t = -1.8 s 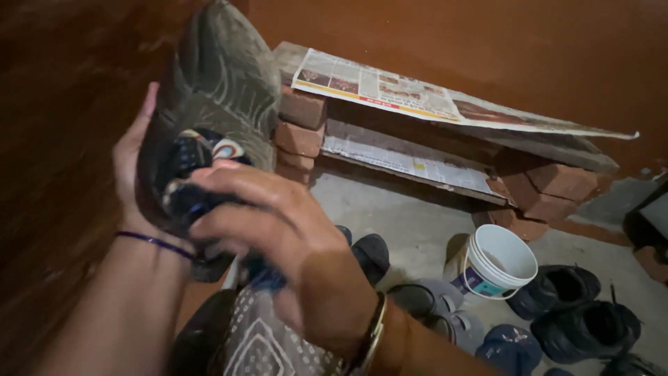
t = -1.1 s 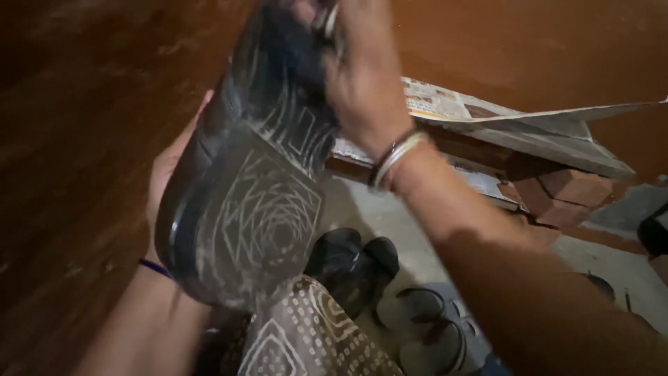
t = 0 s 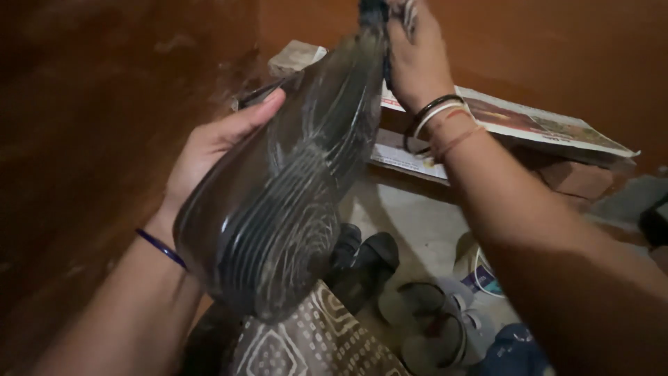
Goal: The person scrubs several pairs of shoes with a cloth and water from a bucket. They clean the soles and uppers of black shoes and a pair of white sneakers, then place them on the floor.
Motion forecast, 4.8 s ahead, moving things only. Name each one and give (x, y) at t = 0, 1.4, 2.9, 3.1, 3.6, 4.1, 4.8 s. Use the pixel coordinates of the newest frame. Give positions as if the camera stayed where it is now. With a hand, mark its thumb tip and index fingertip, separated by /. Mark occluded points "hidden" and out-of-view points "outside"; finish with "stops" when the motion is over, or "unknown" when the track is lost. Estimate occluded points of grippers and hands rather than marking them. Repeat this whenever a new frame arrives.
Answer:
dark blue patterned cloth: (382, 21) (444, 277) (277, 190) (184, 214) (148, 333) (165, 326) (218, 171)
brown leather loafer: (287, 178) (415, 279) (407, 281) stops
brown leather loafer: hidden hidden hidden hidden outside outside (197, 234)
left hand: (270, 94)/(310, 102) (439, 314)/(430, 324) (296, 231)/(275, 202) (211, 259)/(186, 232) outside/(158, 355) (161, 373)/(165, 360) (167, 214)/(160, 167)
right hand: (395, 14)/(395, 8) (426, 286)/(449, 265) (269, 195)/(284, 180) (179, 222)/(197, 206) (143, 343)/(160, 320) (159, 332)/(178, 314) (196, 168)/(212, 153)

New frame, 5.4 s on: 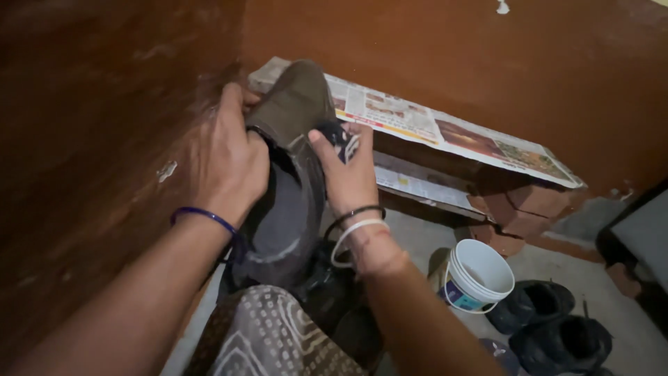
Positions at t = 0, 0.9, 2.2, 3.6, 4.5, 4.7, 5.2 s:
dark blue patterned cloth: (339, 141) (322, 167) outside (388, 122) (276, 129) (255, 162) (162, 248)
brown leather loafer: (284, 172) (297, 188) (309, 151) (247, 79) (234, 130) (193, 170) (138, 281)
left hand: (245, 128)/(248, 101) (273, 148)/(289, 138) (279, 115)/(307, 122) (217, 62)/(251, 63) (204, 64)/(229, 85) (202, 136)/(181, 137) (169, 299)/(142, 288)
right hand: (313, 135)/(341, 130) (315, 193)/(319, 171) outside (391, 152)/(385, 133) (274, 97)/(268, 97) (255, 141)/(258, 126) (127, 264)/(162, 237)

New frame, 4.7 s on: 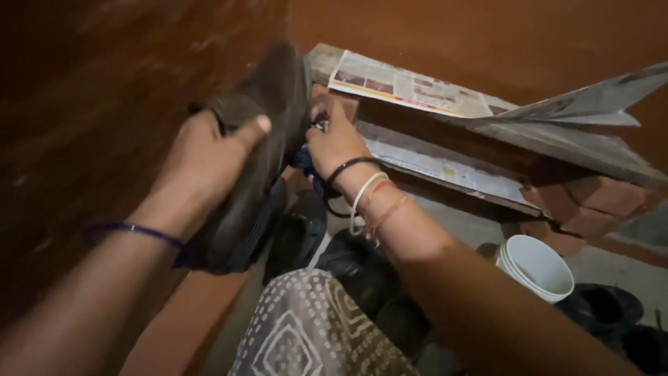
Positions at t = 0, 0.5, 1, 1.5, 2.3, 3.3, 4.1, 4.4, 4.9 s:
dark blue patterned cloth: (309, 151) (220, 230) (183, 273) (184, 280) (248, 216) (662, 287) outside outside outside
brown leather loafer: (253, 157) (198, 260) (174, 290) (176, 286) hidden hidden hidden hidden hidden
black lace-up shoe: (639, 350) (639, 350) (639, 350) (639, 350) (639, 350) (639, 350) outside outside outside
left hand: (263, 123)/(243, 124) (223, 279)/(200, 266) (200, 315)/(191, 306) (192, 317)/(187, 316) (243, 233)/(232, 222) (629, 310)/(645, 277) outside outside outside
right hand: (310, 130)/(313, 116) (190, 243)/(220, 220) (175, 286)/(183, 270) (174, 291)/(181, 275) (245, 217)/(247, 216) (657, 286)/(657, 282) outside outside outside

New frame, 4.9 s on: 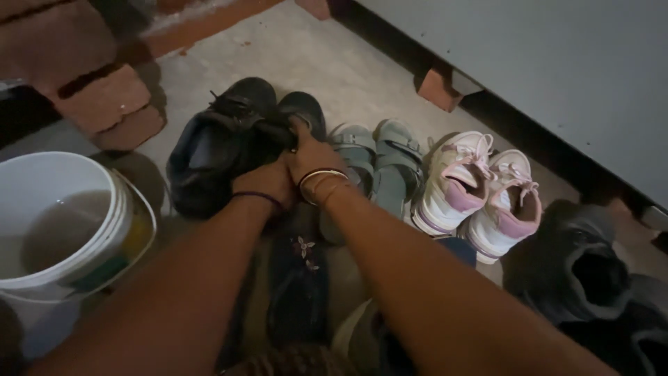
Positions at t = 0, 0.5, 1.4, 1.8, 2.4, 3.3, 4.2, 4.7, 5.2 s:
dark blue patterned cloth: (292, 144) (215, 87) hidden hidden hidden hidden hidden hidden hidden
black lace-up shoe: (287, 141) (279, 127) outside hidden hidden outside outside outside outside
left hand: (296, 184)/(290, 164) (285, 153)/(275, 111) unknown
right hand: (286, 153)/(295, 115) (228, 107)/(208, 59) unknown

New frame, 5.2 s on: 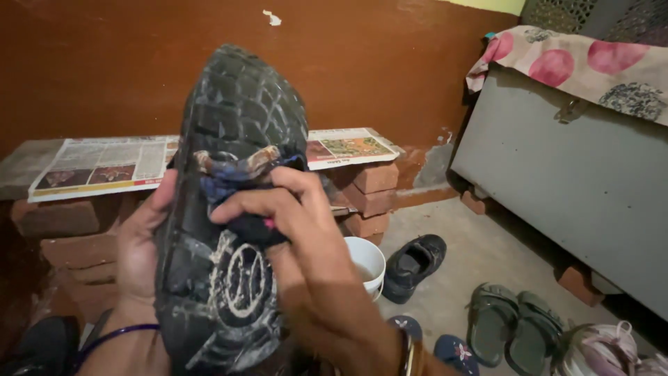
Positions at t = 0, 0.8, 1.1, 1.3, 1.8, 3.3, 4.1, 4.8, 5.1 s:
dark blue patterned cloth: (248, 193) (340, 190) (281, 233) (265, 270) (280, 310) (508, 295) (492, 282) (445, 248) (441, 242)
black lace-up shoe: (232, 209) (260, 265) (241, 315) (219, 334) (234, 370) (481, 274) (470, 257) (458, 278) (458, 278)
black lace-up shoe: (413, 267) (413, 267) (413, 267) (413, 267) (413, 267) (413, 267) (413, 267) (425, 254) (427, 251)
left hand: (165, 174)/(215, 167) (296, 250)/(282, 254) (269, 277)/(251, 282) (253, 286)/(255, 283) (269, 326)/(260, 327) (494, 293)/(479, 291) (489, 290)/(479, 282) (439, 253)/(432, 243) (434, 245)/(427, 235)
right hand: (284, 254)/(229, 208) (339, 141)/(334, 151) (229, 244)/(266, 215) (211, 286)/(243, 250) (238, 308)/(265, 283) (474, 270)/(488, 266) (471, 268)/(481, 262) (440, 249)/(438, 241) (442, 245)/(442, 241)

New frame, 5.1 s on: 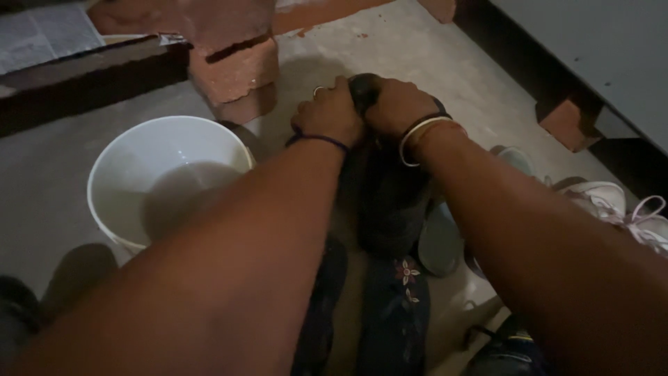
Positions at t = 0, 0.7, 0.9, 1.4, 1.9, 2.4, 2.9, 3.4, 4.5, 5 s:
dark blue patterned cloth: (367, 99) outside hidden hidden hidden hidden hidden hidden hidden hidden
black lace-up shoe: (344, 115) (337, 67) (299, 77) hidden hidden hidden hidden hidden hidden hidden
left hand: (352, 108)/(341, 86) outside unknown
right hand: (368, 108)/(370, 97) outside unknown

